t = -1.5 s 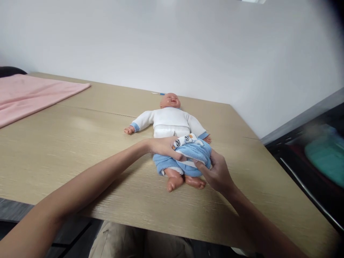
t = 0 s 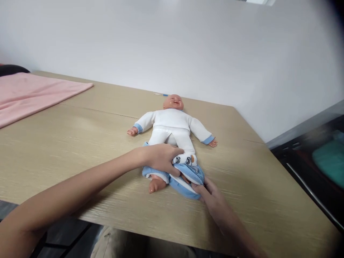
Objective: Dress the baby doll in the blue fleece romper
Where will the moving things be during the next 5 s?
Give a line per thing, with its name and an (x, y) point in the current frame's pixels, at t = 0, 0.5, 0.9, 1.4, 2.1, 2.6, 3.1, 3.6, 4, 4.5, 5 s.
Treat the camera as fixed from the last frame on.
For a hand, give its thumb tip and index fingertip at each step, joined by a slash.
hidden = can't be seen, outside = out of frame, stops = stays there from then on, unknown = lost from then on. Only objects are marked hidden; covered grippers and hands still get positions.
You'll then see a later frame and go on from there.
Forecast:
blue fleece romper: (183, 174) (168, 166) (169, 167) (168, 166) (168, 165) (168, 165) (167, 161) (168, 159) (169, 157) (168, 159) (163, 162)
left hand: (179, 175)/(179, 162) (165, 166)/(169, 156) (164, 167)/(170, 157) (164, 166)/(169, 155) (163, 166)/(170, 154) (161, 166)/(169, 153) (162, 164)/(172, 148) (162, 165)/(173, 148) (162, 166)/(164, 157) (161, 168)/(163, 160) (156, 155)/(155, 150)
right hand: (190, 180)/(185, 171) (173, 173)/(172, 159) (174, 174)/(174, 161) (174, 174)/(176, 165) (174, 176)/(176, 164) (173, 180)/(175, 162) (172, 175)/(186, 160) (175, 171)/(185, 156) (183, 166)/(185, 165) (179, 172)/(175, 153) (184, 161)/(179, 153)

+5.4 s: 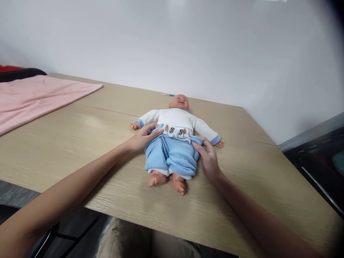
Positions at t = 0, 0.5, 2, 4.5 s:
left hand: (164, 130)/(160, 135) (159, 136)/(156, 133) (162, 122)/(157, 128) (163, 126)/(165, 129)
right hand: (193, 142)/(194, 142) (191, 139)/(193, 138) (189, 130)/(190, 135) unknown

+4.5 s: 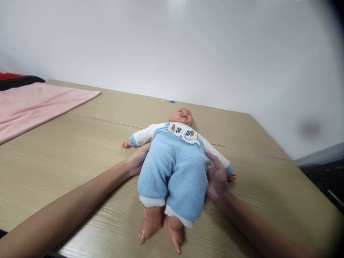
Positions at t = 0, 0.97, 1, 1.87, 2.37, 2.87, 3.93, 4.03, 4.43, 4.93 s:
blue fleece romper: (175, 167) (174, 169) (174, 169) (175, 169) (176, 172) (178, 173) (178, 177) stops

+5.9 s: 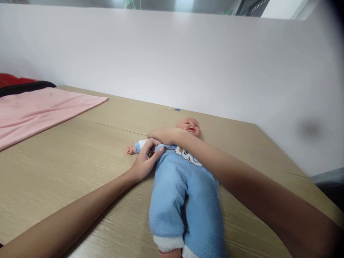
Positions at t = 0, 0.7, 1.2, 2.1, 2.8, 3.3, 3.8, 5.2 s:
left hand: (163, 146)/(161, 149) (162, 159)/(163, 156) (152, 150)/(151, 148) (157, 136)/(153, 138) (171, 138)/(167, 136) unknown
right hand: (156, 143)/(153, 145) (168, 139)/(161, 131) (168, 142)/(159, 134) (171, 147)/(176, 144) (179, 142)/(184, 140) (181, 140)/(186, 140) (182, 140)/(187, 139) (194, 154)/(193, 145)

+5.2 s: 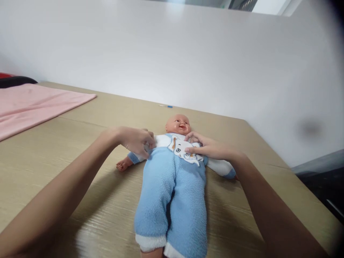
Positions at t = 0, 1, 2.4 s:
blue fleece romper: (174, 186) (173, 190) (172, 196)
left hand: (147, 158)/(150, 154) (205, 149)/(212, 146) (203, 158)/(209, 151)
right hand: (184, 151)/(184, 142) (222, 175)/(226, 162) (205, 162)/(201, 153)

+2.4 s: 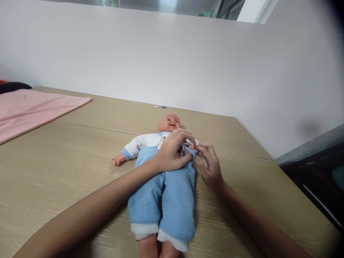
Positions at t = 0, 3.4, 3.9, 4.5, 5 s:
left hand: (190, 151)/(195, 144) (180, 135)/(174, 137) (179, 135)/(174, 136) (176, 138)/(177, 134) (180, 140)/(179, 136)

